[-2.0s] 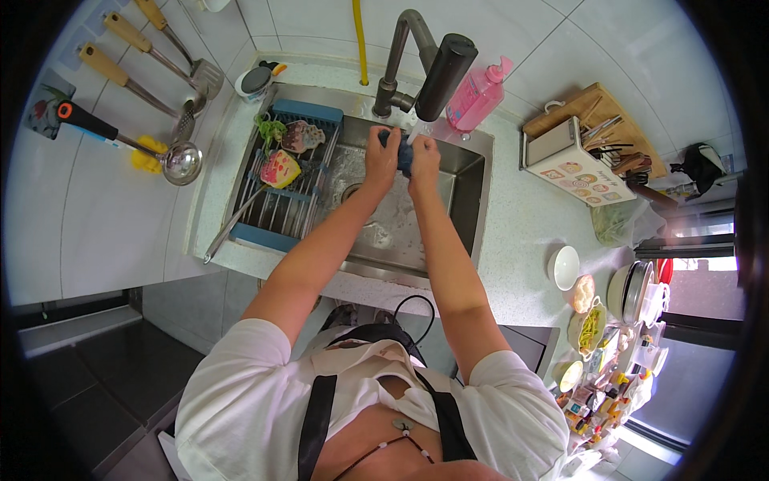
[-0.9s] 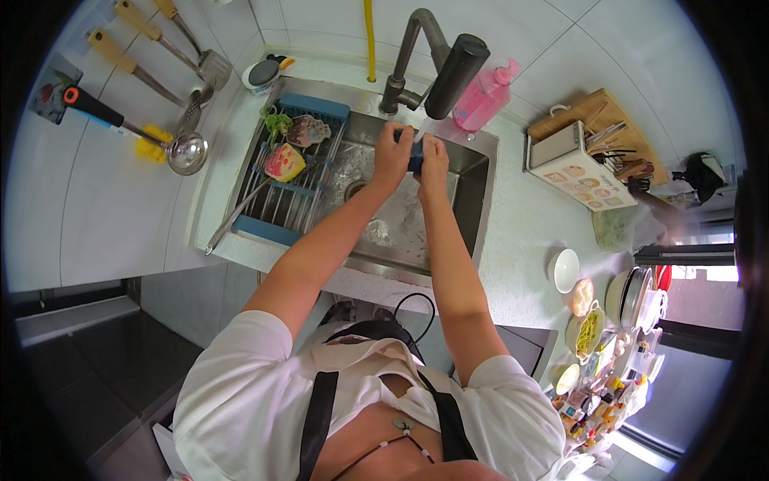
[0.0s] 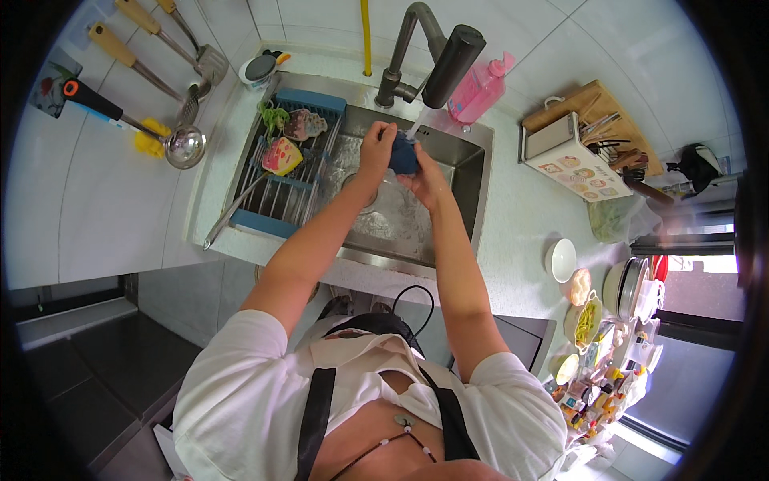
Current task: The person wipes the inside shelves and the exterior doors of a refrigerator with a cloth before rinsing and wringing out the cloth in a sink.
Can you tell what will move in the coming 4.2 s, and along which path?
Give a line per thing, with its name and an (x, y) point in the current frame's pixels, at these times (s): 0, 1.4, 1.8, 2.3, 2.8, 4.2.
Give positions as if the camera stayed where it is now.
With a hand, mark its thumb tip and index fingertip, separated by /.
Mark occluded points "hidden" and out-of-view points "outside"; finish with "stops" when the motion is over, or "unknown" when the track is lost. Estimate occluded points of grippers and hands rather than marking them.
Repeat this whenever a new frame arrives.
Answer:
blue cloth: (404, 155) (413, 143) (390, 158) (387, 160) (409, 190) (416, 196)
left hand: (392, 127)/(395, 132) (418, 160)/(414, 150) (395, 167)/(389, 162) (393, 163)/(392, 159) (407, 206)/(419, 192) (408, 167)/(427, 179)
right hand: (419, 145)/(407, 149) (427, 140)/(426, 127) (425, 95)/(430, 84) (429, 111)/(424, 102) (432, 190)/(420, 165) (422, 189)/(433, 188)

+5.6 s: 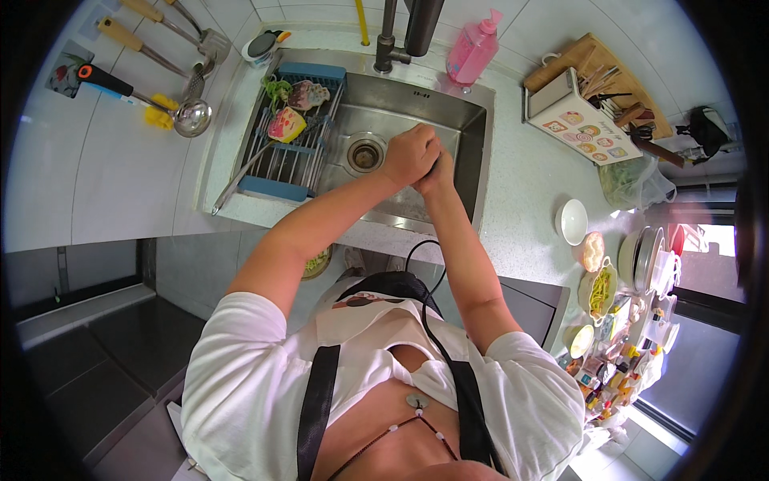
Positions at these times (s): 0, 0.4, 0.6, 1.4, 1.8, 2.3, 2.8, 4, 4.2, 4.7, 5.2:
blue cloth: (431, 166) (426, 178) (423, 183) (397, 153) (474, 233) (520, 243) (461, 244) (274, 215) (301, 227) (401, 103) outside
left hand: (436, 142)/(430, 141) (437, 155)/(431, 153) (431, 153)/(424, 152) (378, 139)/(380, 139) (381, 161)/(382, 154) (356, 194)/(358, 186) (306, 201)/(308, 194) (267, 206)/(257, 173) (316, 206)/(310, 163) (348, 74)/(343, 48) outside
right hand: (435, 142)/(421, 137) (428, 149)/(416, 147) (430, 149)/(418, 148) (419, 163)/(429, 137) (482, 185)/(489, 168) (517, 256)/(532, 251) (448, 253)/(460, 231) (312, 191)/(306, 176) (335, 194)/(332, 176) (492, 141)/(500, 106) (478, 25)/outside

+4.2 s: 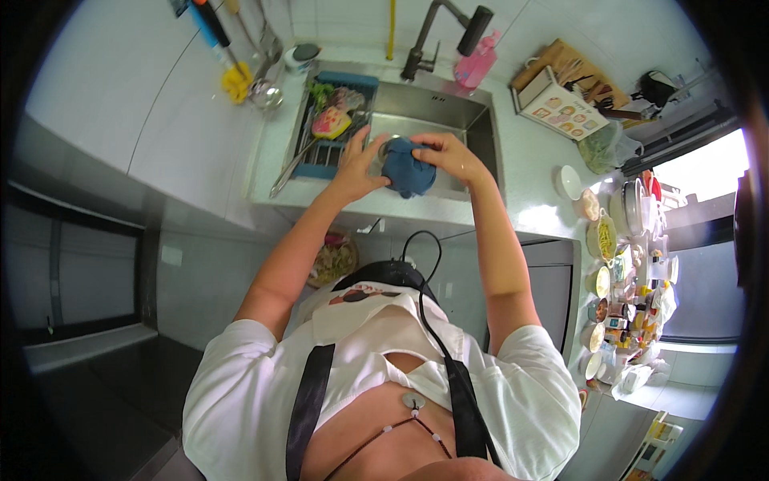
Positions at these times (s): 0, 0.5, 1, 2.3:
blue cloth: (408, 167) (488, 72) (450, 13) (609, 155)
left hand: (383, 178)/(382, 138) (441, 58)/(439, 41) (420, 7)/outside (516, 332)/(527, 295)
right hand: (415, 154)/(406, 144) (524, 104)/(526, 82) (494, 39)/(497, 17) (535, 333)/(540, 315)

